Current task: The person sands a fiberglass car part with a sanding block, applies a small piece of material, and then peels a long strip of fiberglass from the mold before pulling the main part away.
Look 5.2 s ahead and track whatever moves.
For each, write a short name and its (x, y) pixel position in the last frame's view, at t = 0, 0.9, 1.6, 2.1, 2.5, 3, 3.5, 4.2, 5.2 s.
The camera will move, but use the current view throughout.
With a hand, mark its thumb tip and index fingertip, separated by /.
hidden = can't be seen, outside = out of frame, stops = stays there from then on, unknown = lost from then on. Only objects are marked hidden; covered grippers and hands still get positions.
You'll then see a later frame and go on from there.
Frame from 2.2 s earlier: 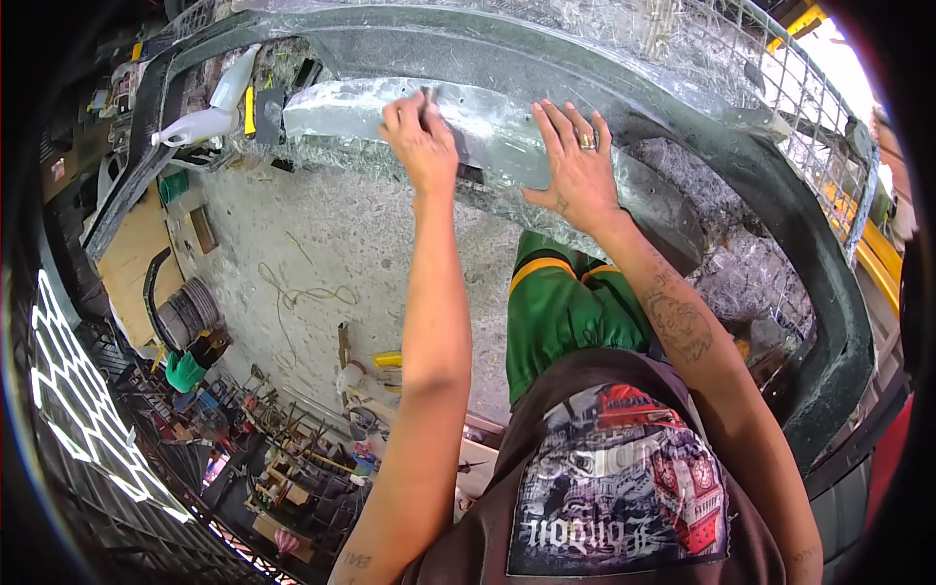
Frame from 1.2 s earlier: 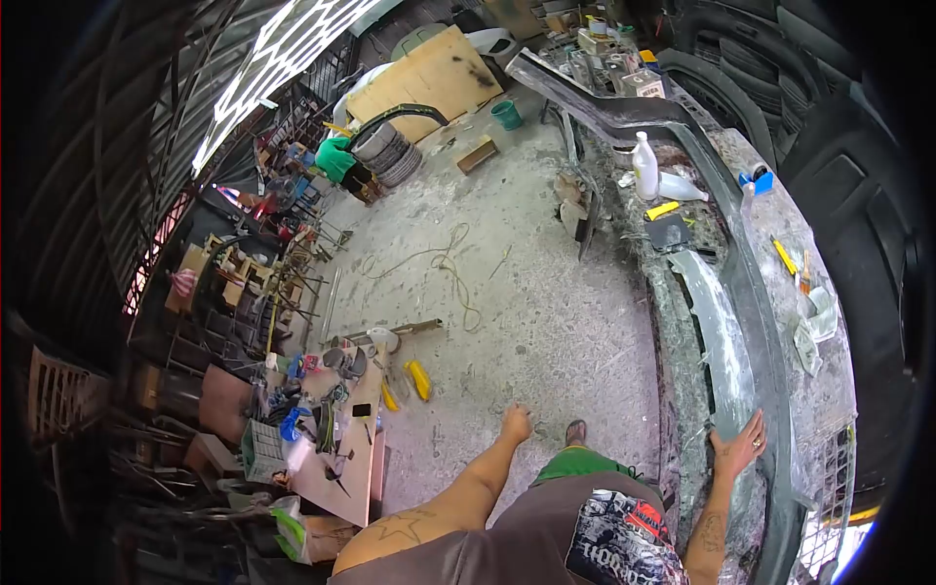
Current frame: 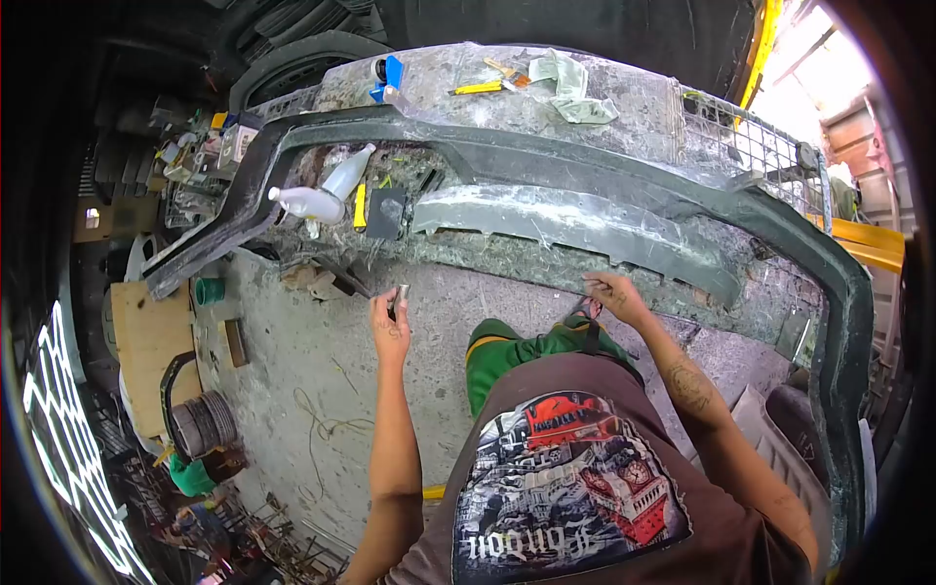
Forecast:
curved gray fiberglass panel: (578, 224) (563, 191) (571, 242) (594, 257) (579, 244) (593, 230) stops
folded piece of sandpaper: (399, 298) (347, 156) (354, 163) (428, 246) (389, 329) (401, 393) (439, 412) (512, 466) (526, 447)
left hand: (404, 300)/(394, 292) (344, 162)/(345, 151) (349, 169)/(350, 157) (426, 254)/(424, 238) (394, 338)/(386, 324) (402, 400)/(397, 390) (441, 411)/(436, 406) (515, 466)/(509, 463) (528, 448)/(523, 443)
right hand: (589, 287)/(586, 274) (605, 179)/(596, 199) (592, 259)/(580, 268) (578, 271)/(569, 285) (553, 259)/(585, 227) (582, 423)/(589, 421) (646, 411)/(638, 395) unknown

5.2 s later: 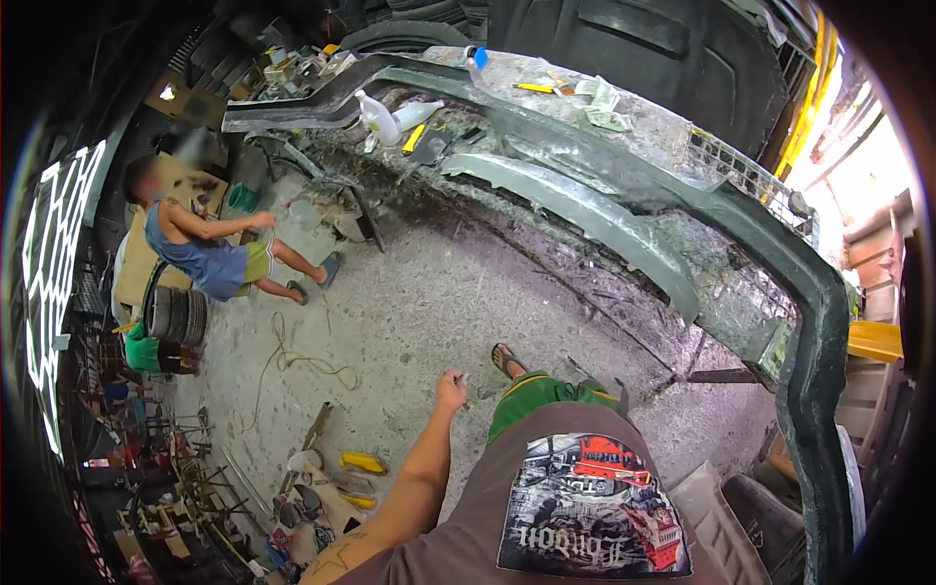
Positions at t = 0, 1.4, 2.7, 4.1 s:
curved gray fiberglass panel: (585, 209) (560, 216) (580, 214) (584, 206)
folded piece of sandpaper: (462, 379) (465, 149) (570, 166) (572, 151)
left hand: (465, 380)/(461, 374) (467, 149)/(465, 144) (567, 165)/(565, 158) (574, 155)/(570, 150)

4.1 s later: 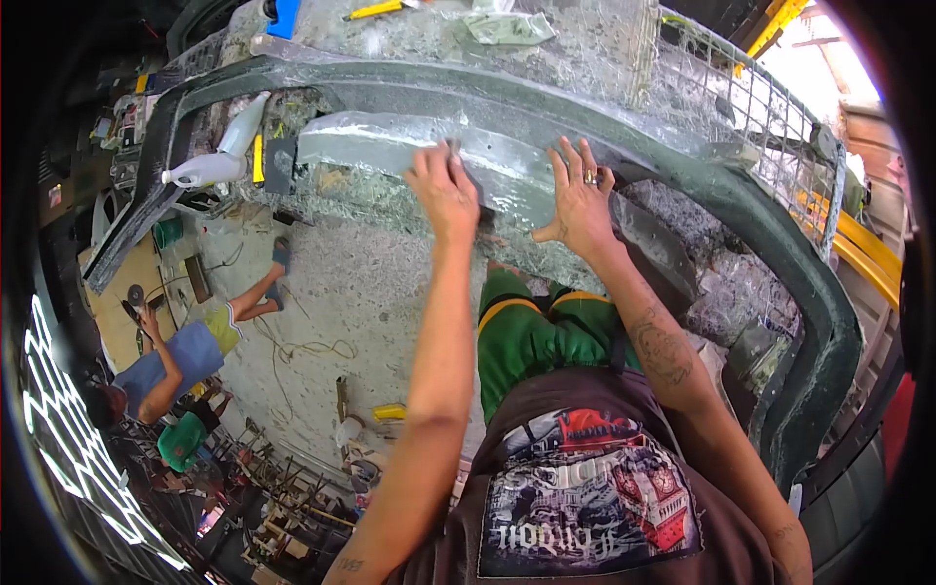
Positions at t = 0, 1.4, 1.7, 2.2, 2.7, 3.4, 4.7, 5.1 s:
folded piece of sandpaper: (452, 149) (451, 150) (457, 154) (477, 159) (491, 165) (476, 155) (467, 150) (496, 166)
left hand: (456, 158)/(449, 147) (455, 156)/(450, 140) (466, 164)/(460, 149) (480, 167)/(470, 155) (491, 180)/(482, 163) (482, 165)/(472, 151) (470, 161)/(461, 147) (495, 178)/(488, 164)

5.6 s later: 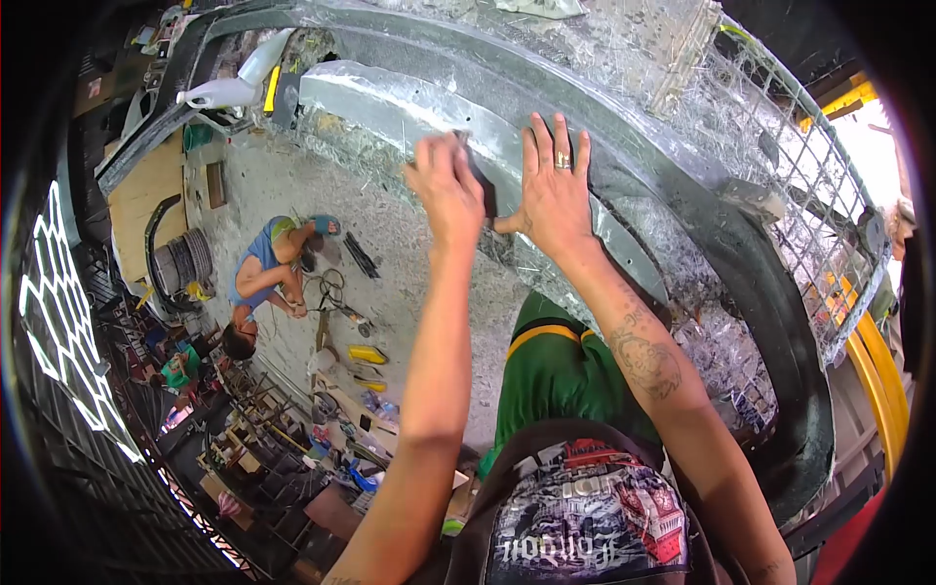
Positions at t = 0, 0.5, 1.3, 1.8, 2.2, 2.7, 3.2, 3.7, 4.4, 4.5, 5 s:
folded piece of sandpaper: (461, 140) (444, 130) (434, 122) (439, 125) (451, 133) (435, 122) (430, 119) (445, 127) (475, 150) (475, 152) (481, 158)
left hand: (460, 153)/(455, 139) (452, 142)/(447, 130) (437, 133)/(425, 113) (450, 142)/(447, 123) (444, 141)/(438, 119) (438, 133)/(434, 115) (428, 129)/(426, 109) (440, 136)/(435, 118) (476, 161)/(472, 140) stops

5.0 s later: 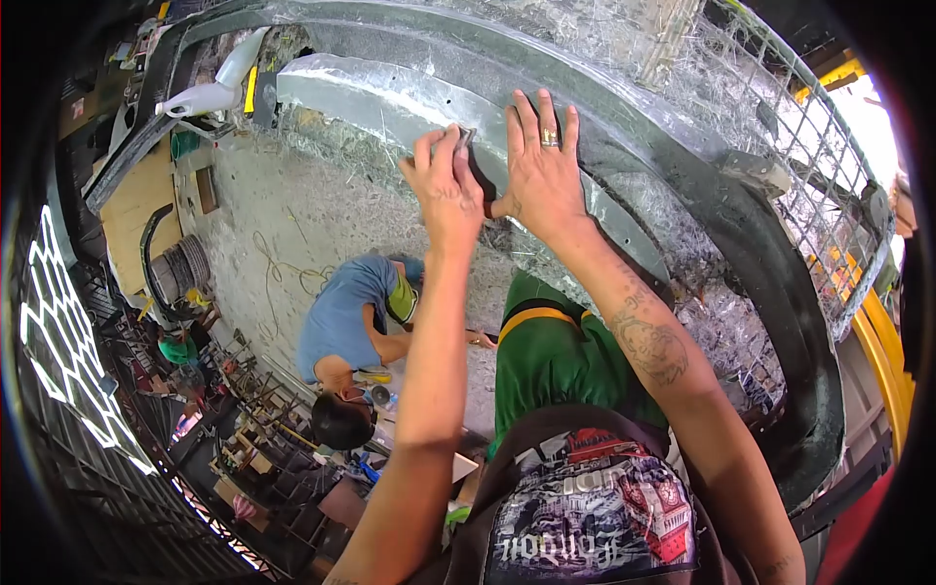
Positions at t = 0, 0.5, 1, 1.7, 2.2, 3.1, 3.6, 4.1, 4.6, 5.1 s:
curved gray fiberglass panel: (487, 136) (481, 142) (490, 141) (486, 146) (487, 140) hidden hidden (476, 137) (476, 138) (455, 128)
folded piece of sandpaper: (464, 140) (414, 111) (458, 116) (413, 88) (462, 130) (442, 145) (444, 113) (420, 99) (433, 131) (363, 218)
left hand: (458, 146)/(451, 126) (425, 115)/(408, 98) (465, 122)/(459, 105) (424, 85)/(413, 72) (458, 133)/(455, 119) (442, 152)/(437, 135) (450, 118)/(444, 108) (436, 118)/(431, 105) (437, 132)/(433, 119) (368, 222)/(358, 209)

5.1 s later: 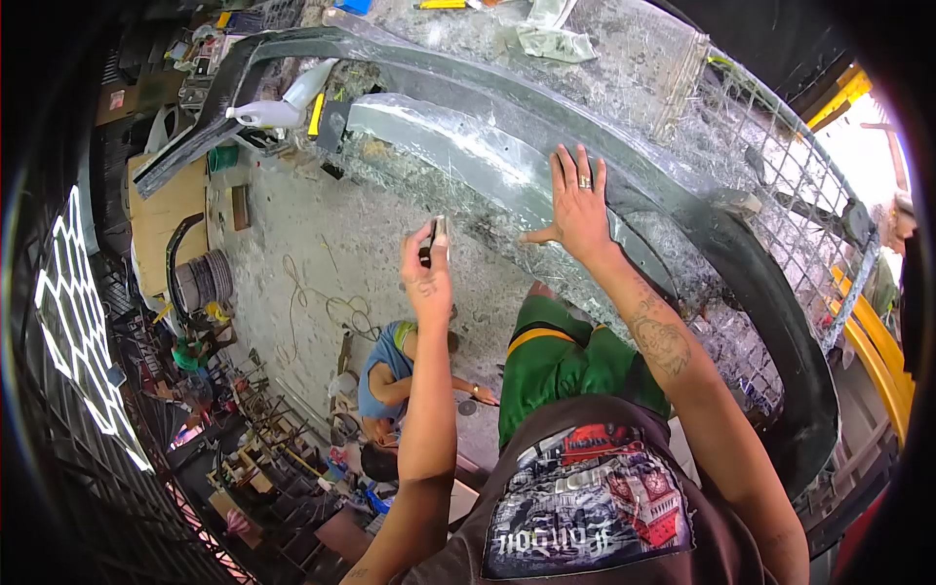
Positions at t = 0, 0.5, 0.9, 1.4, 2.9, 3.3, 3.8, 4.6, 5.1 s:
folded piece of sandpaper: (436, 234) (437, 240) (480, 268) (437, 254) (404, 224) (387, 241) (372, 237) (383, 247) (477, 304)
flat wooden sanding stick: hidden (422, 279) (437, 291) (411, 237) (375, 239) (372, 256) (353, 273) (371, 282) (447, 329)
left hand: (441, 237)/(431, 226) (423, 236)/(436, 223) (456, 276)/(481, 265) (412, 262)/(429, 217) (374, 235)/(393, 194) (376, 248)/(397, 207) (350, 252)/(376, 218) (353, 232)/(396, 242) (464, 305)/(485, 306)
right hand: (529, 244)/(558, 154) (500, 292)/(525, 246) (489, 276)/(498, 264) (449, 263)/(464, 260) (403, 245)/(422, 222) (384, 247)/(404, 231) (382, 239)/(402, 234) (388, 263)/(389, 227) (491, 316)/(542, 249)

